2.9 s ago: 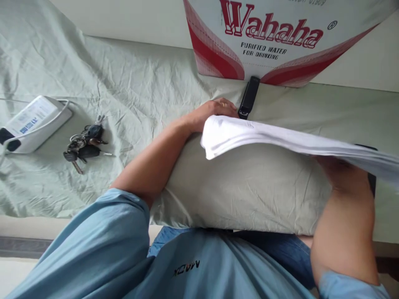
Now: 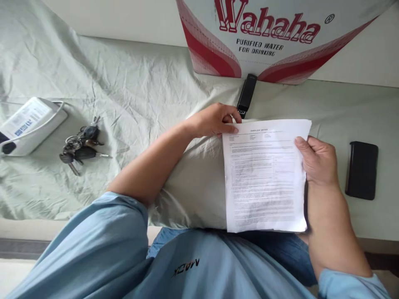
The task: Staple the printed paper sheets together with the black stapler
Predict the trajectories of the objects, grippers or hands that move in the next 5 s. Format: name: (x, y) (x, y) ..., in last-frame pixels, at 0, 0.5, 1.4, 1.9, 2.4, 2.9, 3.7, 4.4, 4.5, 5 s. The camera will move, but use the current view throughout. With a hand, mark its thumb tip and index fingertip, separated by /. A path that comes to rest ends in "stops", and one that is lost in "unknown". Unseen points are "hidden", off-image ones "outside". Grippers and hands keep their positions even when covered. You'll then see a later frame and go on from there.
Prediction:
stack of printed paper sheets: (267, 175) (265, 173) (263, 166) (265, 167) (264, 169) (265, 174) (270, 172) (270, 170) (270, 170) (266, 166)
left hand: (239, 135)/(237, 128) (231, 112)/(229, 104) (226, 110)/(235, 103) (231, 110)/(245, 99) (234, 110)/(247, 100) (244, 109)/(239, 119) (245, 110)/(236, 113) (244, 108)/(239, 118) (245, 102)/(242, 117) (238, 116)/(240, 122)
right hand: (290, 137)/(294, 150) (286, 132)/(294, 148) (289, 131)/(293, 138) (291, 132)/(294, 138) (287, 136)/(290, 139) (289, 140)/(294, 142) (293, 139)/(302, 132) (297, 136)/(306, 132) (297, 136)/(307, 133) (300, 131)/(313, 132)

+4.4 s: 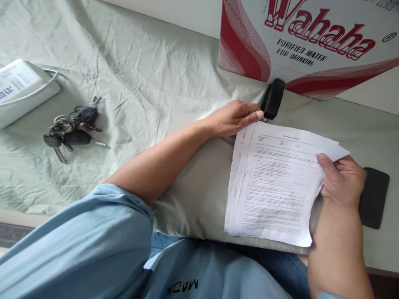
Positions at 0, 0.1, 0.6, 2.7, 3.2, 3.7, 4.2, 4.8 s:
stack of printed paper sheets: (277, 183) (277, 183) (276, 179) (340, 113) (342, 110) (344, 106) (337, 120) (285, 179)
left hand: (265, 115)/(256, 125) (270, 110)/(259, 124) (256, 123)/(255, 129) (265, 117)/(255, 111) unknown
right hand: (313, 153)/(321, 150) (313, 153)/(322, 151) (318, 148)/(328, 151) (326, 188)/(369, 152) unknown

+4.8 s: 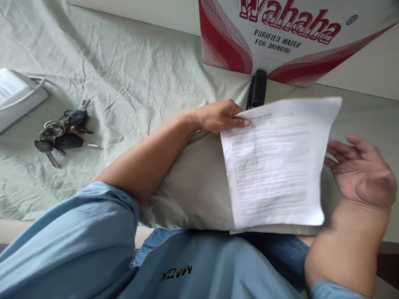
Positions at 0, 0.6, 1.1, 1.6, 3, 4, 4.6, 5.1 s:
stack of printed paper sheets: (277, 164) (270, 168) (267, 165) (265, 168) (267, 165) (273, 177) (276, 165) (283, 163)
black stapler: (257, 89) (257, 89) (257, 89) (257, 89) (257, 89) (257, 99) (259, 95) (259, 95)
left hand: (251, 127)/(234, 130) (238, 114)/(242, 106) (238, 104)/(242, 107) (236, 106)/(245, 112) (245, 108)/(254, 108) (256, 107)/(255, 99) (261, 121)/(229, 115) (261, 106)/(229, 113)
right hand: (372, 173)/(344, 138) (291, 140)/(294, 147) (290, 138)/(296, 136) (287, 142)/(295, 138) (291, 142)/(291, 140) (296, 152)/(296, 146) (305, 141)/(310, 139) (321, 139)/(324, 140)

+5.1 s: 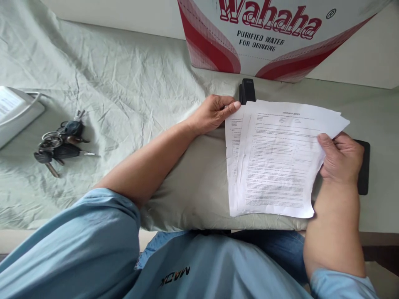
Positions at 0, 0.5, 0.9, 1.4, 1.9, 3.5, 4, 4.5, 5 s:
stack of printed paper sheets: (277, 159) (275, 162) (278, 160) (271, 163) (303, 90) (310, 135) (278, 151) (268, 175) (269, 171)
left hand: (249, 105)/(220, 114) (247, 119)/(232, 119) (251, 116)/(230, 119) (248, 120)/(234, 122) (225, 73)/(225, 92) (241, 132)/(233, 125) (248, 131)/(227, 131) (239, 136)/(238, 130) (231, 116)/(233, 116)
right hand: (314, 134)/(318, 134) (306, 134)/(313, 134) (316, 131)/(324, 134) (301, 133)/(310, 132) (330, 167)/(318, 146) (332, 153)/(333, 126) (331, 148)/(324, 138) (291, 141)/(297, 153) unknown

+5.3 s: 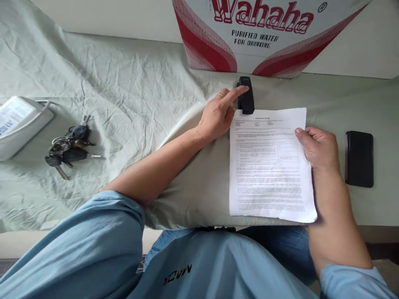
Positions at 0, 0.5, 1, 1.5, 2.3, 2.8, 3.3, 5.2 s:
stack of printed paper sheets: (271, 164) (272, 164) (271, 164) (275, 164) (276, 164) (275, 163) (284, 142) (308, 109)
left hand: (234, 110)/(246, 97) (235, 114)/(251, 103) (235, 114)/(248, 105) (242, 96)/(237, 115) (246, 115)/(233, 121) (251, 107)/(223, 119) (245, 104)/(232, 112) (239, 128)/(230, 121)
right hand: (289, 129)/(296, 138) (291, 129)/(297, 137) (290, 131)/(293, 133) (300, 135)/(302, 130) (307, 132)/(308, 129) (307, 128)/(311, 131) (327, 140)/(320, 126) unknown

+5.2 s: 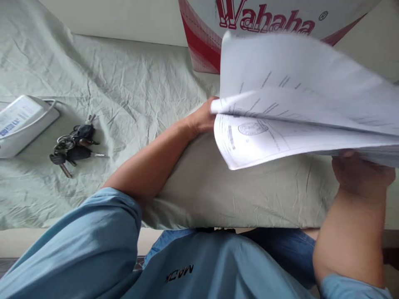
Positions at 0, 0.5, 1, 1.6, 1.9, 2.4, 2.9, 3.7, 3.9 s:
stack of printed paper sheets: (309, 112) (297, 104) (270, 179) (270, 167) (268, 171) (269, 165) stops
left hand: (240, 130)/(231, 122) (237, 99)/(227, 114) (246, 149)/(231, 150) (228, 122)/(233, 114) (231, 121)/(237, 123) (231, 112)/(242, 101) (237, 114)/(247, 107) (246, 118)/(235, 119) (244, 121)/(226, 117)

